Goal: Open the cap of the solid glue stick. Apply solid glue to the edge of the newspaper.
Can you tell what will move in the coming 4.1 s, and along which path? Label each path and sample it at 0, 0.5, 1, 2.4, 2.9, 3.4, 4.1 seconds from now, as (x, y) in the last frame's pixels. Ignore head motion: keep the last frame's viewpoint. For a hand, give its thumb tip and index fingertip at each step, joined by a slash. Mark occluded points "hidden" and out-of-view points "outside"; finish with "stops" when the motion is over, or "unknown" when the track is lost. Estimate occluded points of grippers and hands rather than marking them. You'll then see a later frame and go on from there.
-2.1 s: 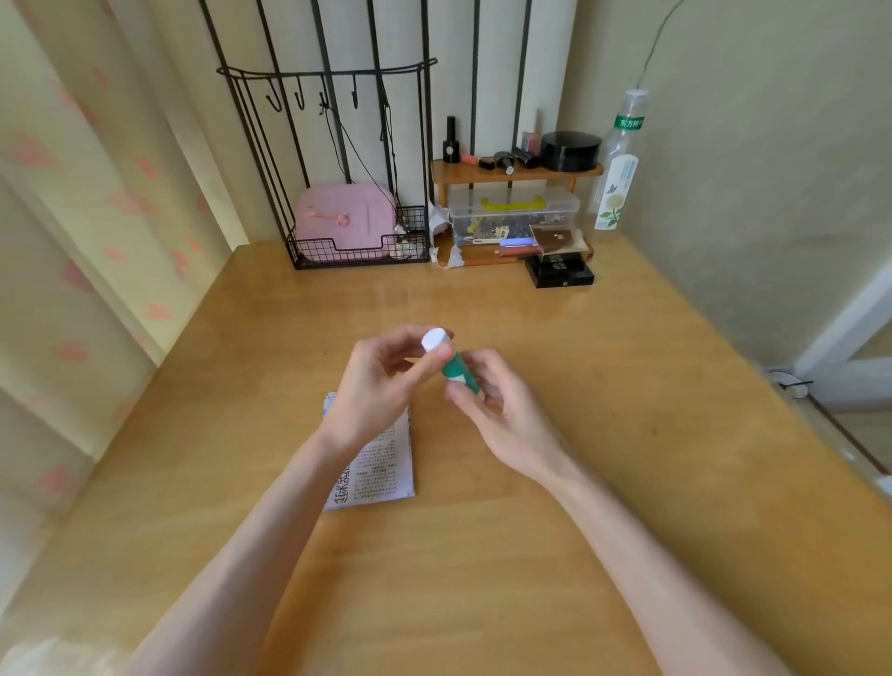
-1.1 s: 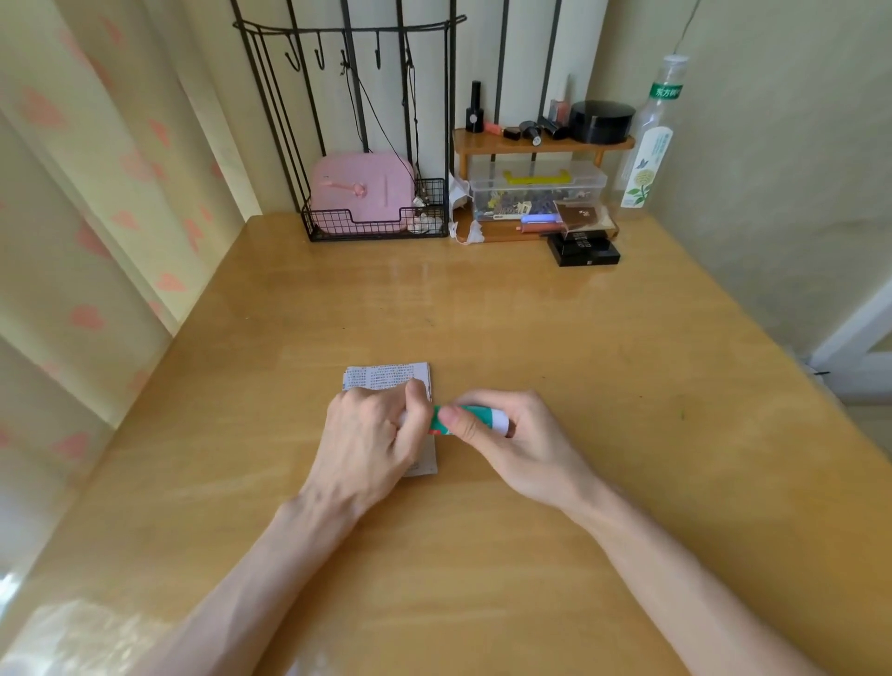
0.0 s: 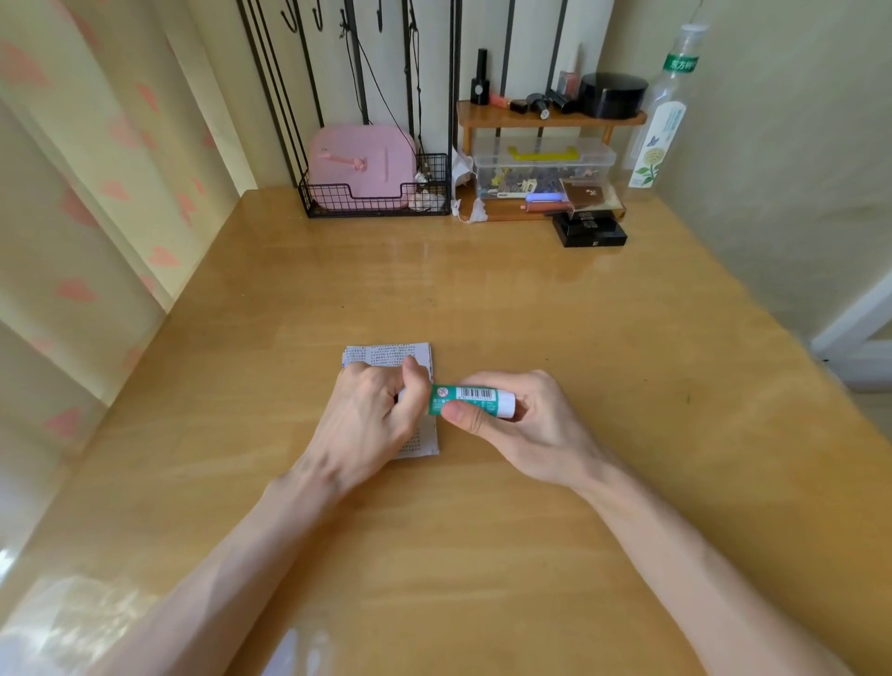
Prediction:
green and white glue stick: (468, 401) (465, 400) (454, 393) (521, 340) (487, 344) (448, 365) (432, 354)
white glue stick cap: hidden (411, 392) (401, 384) (445, 323) stops
left hand: (414, 354)/(380, 410) (434, 365)/(406, 417) (416, 356)/(381, 398) (452, 333)/(459, 303) (477, 355)/(475, 333) (434, 368)/(432, 347) (415, 338)/(423, 331)
right hand: (448, 405)/(462, 427) (441, 413)/(448, 412) (438, 401)/(445, 384) (512, 350)/(517, 326) (476, 358)/(486, 326) (454, 407)/(477, 369) (459, 387)/(464, 377)

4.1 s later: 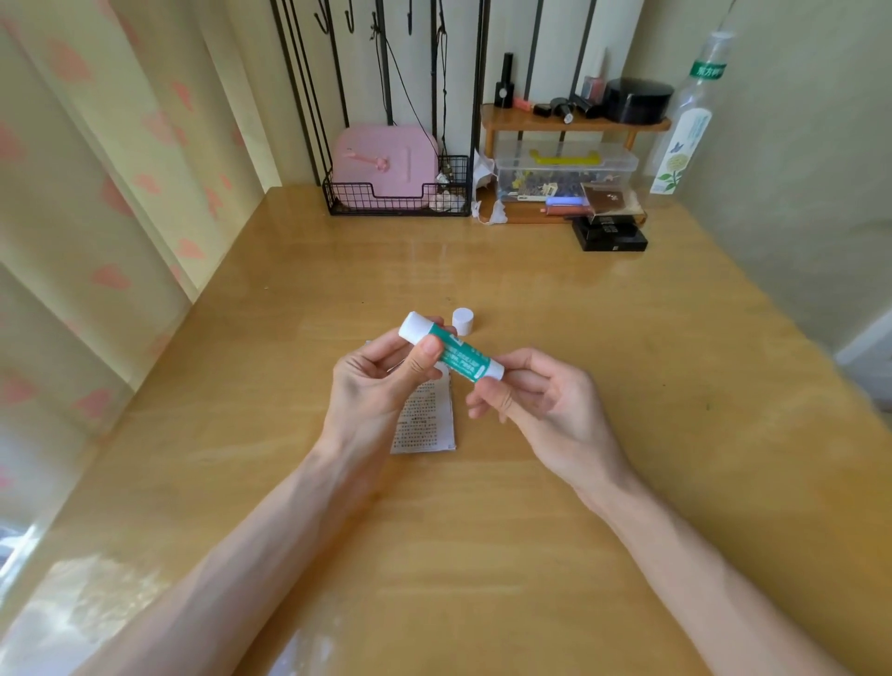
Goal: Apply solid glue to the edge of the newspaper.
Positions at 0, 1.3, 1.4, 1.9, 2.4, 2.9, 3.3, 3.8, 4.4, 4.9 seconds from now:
green and white glue stick: (453, 350) (447, 353) (446, 353) (446, 355) (448, 353) (445, 352) (446, 353) (465, 364) (521, 304) (507, 296)
left hand: (439, 333)/(445, 326) (439, 336)/(444, 327) (432, 342)/(442, 330) (430, 345)/(444, 332) (433, 350)/(444, 332) (431, 345)/(443, 330) (430, 347)/(444, 329) (466, 362)/(462, 341) (453, 339)/(449, 307) (423, 324)/(431, 306)
right hand: (480, 383)/(483, 374) (478, 386)/(483, 380) (485, 381)/(474, 395) (483, 383)/(475, 398) (478, 387)/(481, 379) (478, 385)/(472, 389) (480, 385)/(478, 376) (456, 407)/(467, 392) (494, 332)/(511, 321) (490, 336)/(513, 300)

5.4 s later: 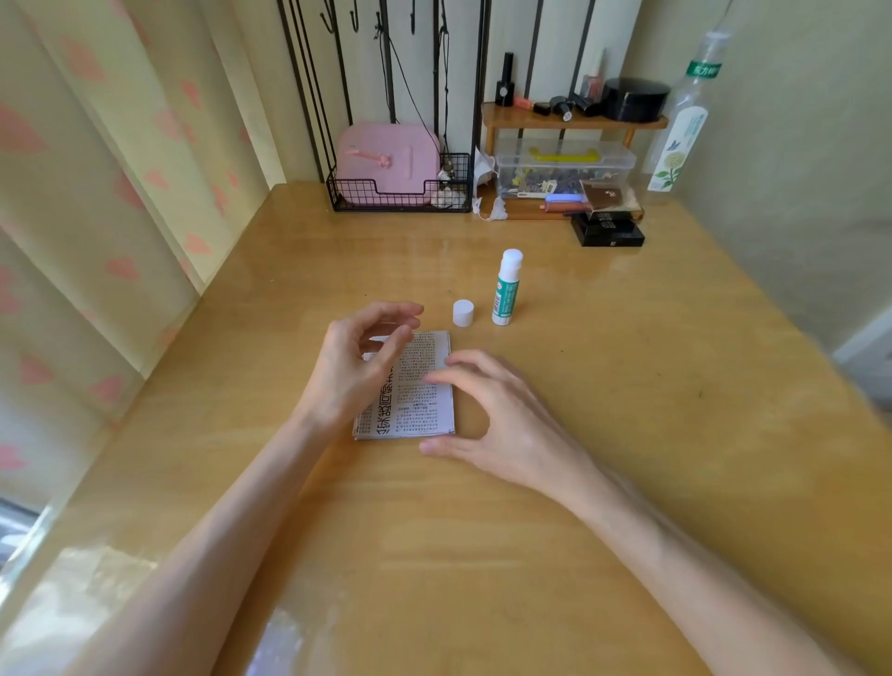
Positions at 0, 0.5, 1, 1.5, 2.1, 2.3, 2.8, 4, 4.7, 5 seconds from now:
green and white glue stick: (506, 289) (506, 289) (506, 289) (506, 289) (506, 289) (506, 289) (518, 277) (587, 315) (529, 361) (522, 364)
rectangular newspaper piece: (407, 383) (406, 382) (404, 380) (511, 345) (562, 381) (549, 385) (549, 385) (560, 396) (551, 401) (551, 401)
left hand: (407, 328)/(420, 310) (399, 328)/(418, 313) (394, 318)/(414, 310) (466, 335)/(448, 285) (503, 379)/(520, 321) (507, 386)/(507, 313) (444, 383)/(485, 333) (529, 431)/(511, 374) (520, 423)/(499, 390) (520, 426)/(500, 381)
right hand: (421, 450)/(425, 382) (448, 417)/(444, 430) (436, 412)/(436, 424) (566, 351)/(563, 350) (561, 325)/(573, 304) (508, 308)/(526, 286) (506, 296)/(515, 291) (585, 312)/(586, 311) (523, 365)/(528, 361) (512, 385)/(522, 368)

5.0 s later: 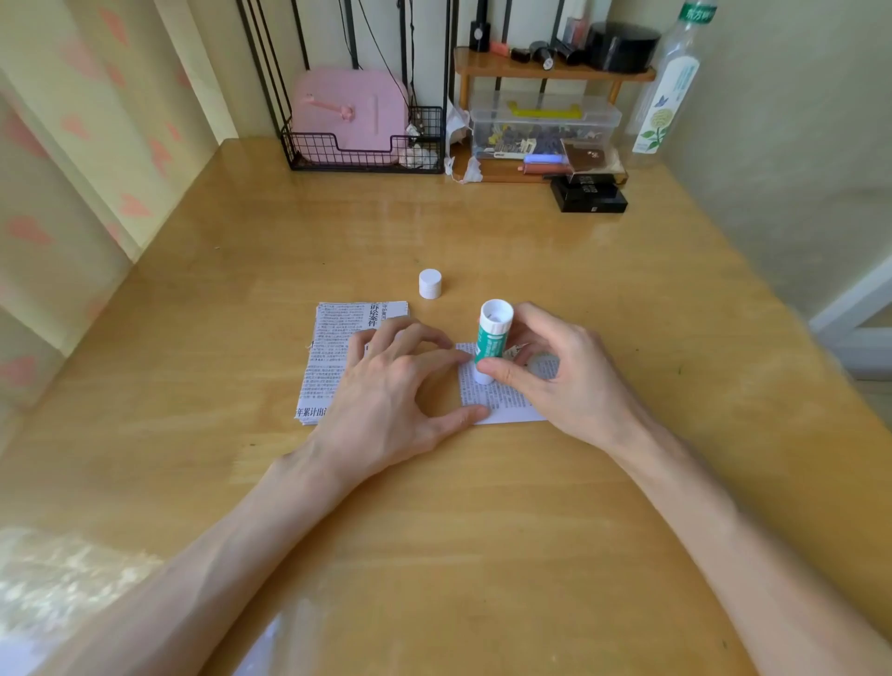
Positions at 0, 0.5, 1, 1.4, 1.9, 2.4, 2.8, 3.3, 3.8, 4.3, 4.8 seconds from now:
green and white glue stick: (491, 340) (487, 336) (483, 322) (484, 314) (491, 329) (476, 347) (474, 334) (471, 320) (509, 287) (489, 322) (493, 320)
left hand: (487, 408)/(468, 359) (489, 408)/(467, 351) (488, 412)/(461, 343) (486, 413)/(453, 339) (488, 412)/(452, 337) (486, 411)/(452, 337) (488, 410)/(453, 338) (487, 412)/(453, 336) (487, 413)/(447, 332) (486, 397)/(465, 351) (489, 396)/(462, 352)
right hand: (480, 364)/(490, 344) (476, 355)/(492, 341) (475, 340)/(497, 330) (475, 331)/(492, 317) (482, 347)/(489, 328) (478, 366)/(475, 346) (477, 349)/(476, 331) (473, 338)/(474, 320) (496, 302)/(503, 282) (481, 339)/(490, 326) (488, 336)/(498, 322)

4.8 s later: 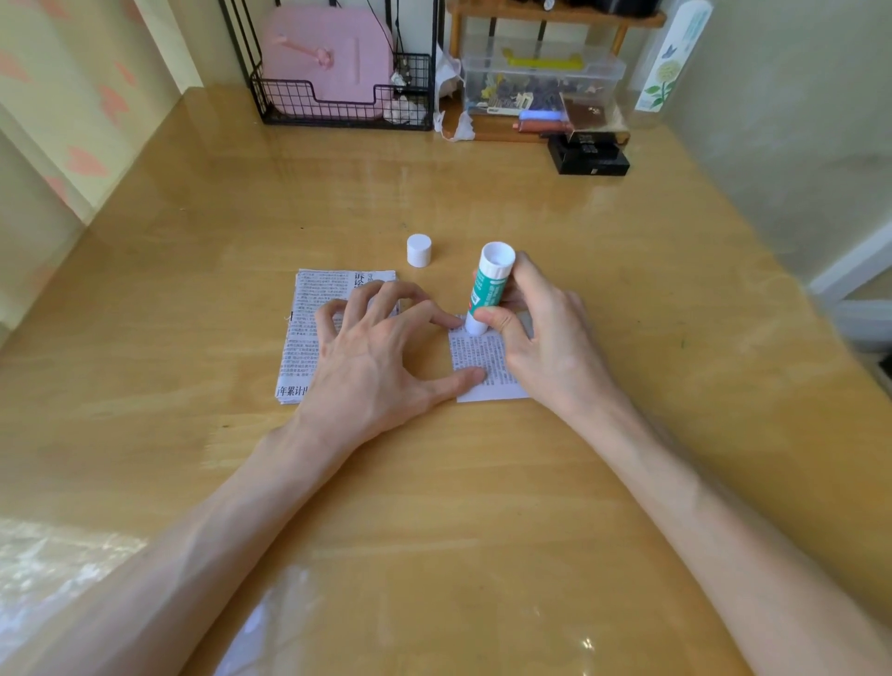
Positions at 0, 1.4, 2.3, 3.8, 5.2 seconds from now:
green and white glue stick: (488, 289) (569, 276) (606, 271) (508, 294) (594, 284)
right hand: (483, 306)/(493, 291) (568, 296)/(568, 271) (599, 288)/(604, 264) (502, 300)/(505, 287) (589, 294)/(596, 278)

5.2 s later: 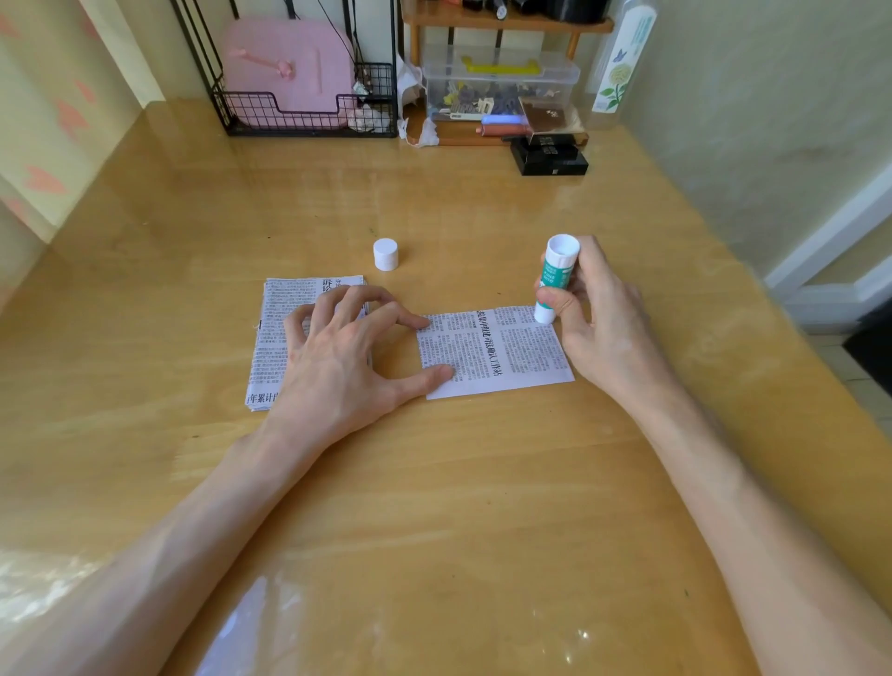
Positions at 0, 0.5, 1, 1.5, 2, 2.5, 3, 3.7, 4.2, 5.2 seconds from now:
green and white glue stick: (553, 279) (554, 253) (440, 301) (483, 296) (534, 290) (564, 286) (557, 272) (439, 314) (442, 334) (465, 298)
left hand: (451, 370)/(421, 326) (451, 371)/(423, 325) (452, 369)/(420, 326) (452, 369)/(421, 324) (450, 371)/(422, 326) (451, 372)/(421, 327) (454, 376)/(422, 327) (396, 341)/(422, 328) (395, 340)/(412, 330) (400, 332)/(420, 325)
right hand: (550, 289)/(555, 273) (538, 259)/(551, 226) (428, 312)/(450, 308) (471, 304)/(487, 294) (522, 299)/(530, 287) (550, 296)/(565, 290) (542, 282)/(547, 259) (431, 324)/(440, 315) (434, 349)/(437, 338) (457, 310)/(450, 279)

